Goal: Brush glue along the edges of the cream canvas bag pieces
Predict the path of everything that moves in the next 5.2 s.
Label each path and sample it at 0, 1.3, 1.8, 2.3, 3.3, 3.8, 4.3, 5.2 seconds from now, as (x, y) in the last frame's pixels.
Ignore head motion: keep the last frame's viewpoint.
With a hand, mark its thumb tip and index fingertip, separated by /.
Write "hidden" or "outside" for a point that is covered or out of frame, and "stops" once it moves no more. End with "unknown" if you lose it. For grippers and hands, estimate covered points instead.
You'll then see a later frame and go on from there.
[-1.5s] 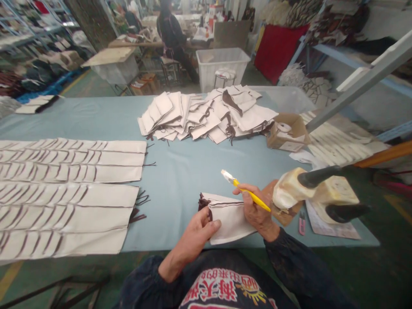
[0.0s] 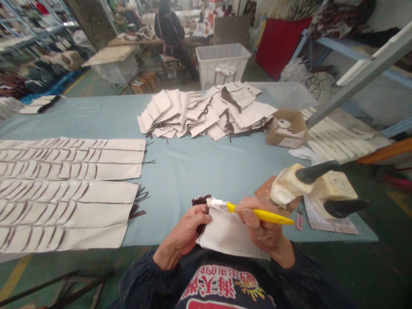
yellow-handled glue brush: (250, 212) (263, 239) (261, 247) (257, 252) (266, 223) (250, 227) (244, 199) (237, 190)
cream canvas bag piece with brown trim: (229, 230) (217, 218) (208, 208) (208, 206) (212, 204) (217, 205) (214, 214) (212, 207)
left hand: (215, 220)/(218, 217) (211, 230)/(215, 242) (209, 234)/(215, 245) (209, 232)/(218, 238) (211, 232)/(218, 241) (211, 233)/(218, 243) (207, 222)/(208, 224) (204, 208)/(205, 205)
right hand: (246, 207)/(239, 214) (266, 228)/(253, 238) (252, 236)/(241, 244) (251, 235)/(243, 247) (264, 216)/(253, 227) (255, 209)/(250, 225) (249, 190)/(240, 197) (235, 182)/(230, 194)

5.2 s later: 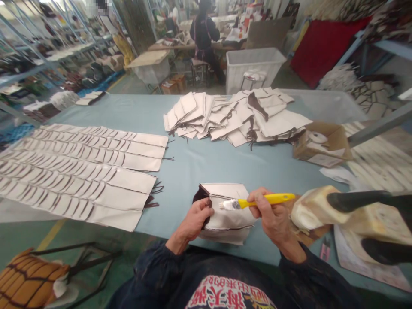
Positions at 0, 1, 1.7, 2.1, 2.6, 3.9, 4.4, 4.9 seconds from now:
yellow-handled glue brush: (257, 202) (266, 220) (286, 248) (261, 251) (300, 249) (270, 242) (267, 242) (268, 232)
cream canvas bag piece with brown trim: (225, 213) (242, 240) (242, 236) (238, 224) (229, 201) (226, 211) stops
left hand: (217, 213)/(218, 210) (229, 227)/(229, 223) (232, 223)/(234, 217) (232, 225)/(238, 225) (225, 227)/(227, 237) (228, 233)/(231, 243) (227, 236)/(230, 246) (225, 233)/(229, 246)
right hand: (257, 193)/(248, 204) (260, 213)/(249, 217) (272, 239)/(261, 239) (253, 246)/(242, 245) (301, 239)/(281, 245) (267, 230)/(258, 241) (260, 228)/(254, 245) (274, 217)/(264, 231)

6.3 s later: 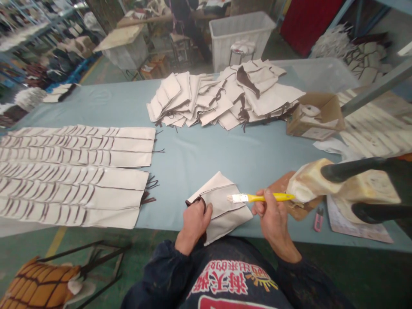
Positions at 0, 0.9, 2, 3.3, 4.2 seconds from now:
yellow-handled glue brush: (261, 197) (250, 183) (242, 196) (271, 226) (270, 234)
cream canvas bag piece with brown trim: (220, 206) (232, 210) (232, 216) (223, 188) (225, 186)
left hand: (211, 205)/(208, 210) (217, 199)/(226, 190) (220, 200)/(218, 198) (221, 208)/(226, 215) (218, 207)/(224, 214)
right hand: (264, 188)/(256, 197) (247, 176)/(237, 184) (238, 196)/(231, 200) (261, 216)/(253, 224) (259, 228)/(250, 237)

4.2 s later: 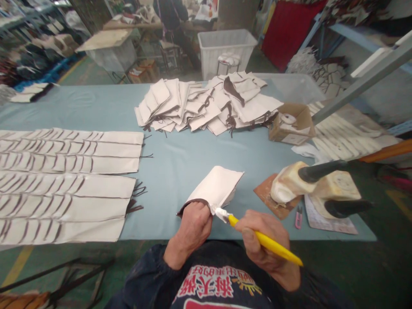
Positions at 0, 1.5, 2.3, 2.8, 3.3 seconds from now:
yellow-handled glue brush: (254, 234) (247, 248) (278, 221) (268, 199) (282, 203)
cream canvas bag piece with brown trim: (214, 191) (213, 195) (230, 211) (233, 219) (201, 187)
left hand: (207, 212)/(213, 218) (210, 219)/(213, 230) (217, 219)/(223, 210) (218, 218)/(223, 217) (185, 165)/(183, 165)
right hand: (244, 230)/(237, 239) (241, 234)/(233, 243) (278, 214)/(263, 221) (273, 194)/(254, 198) (287, 194)/(274, 202)

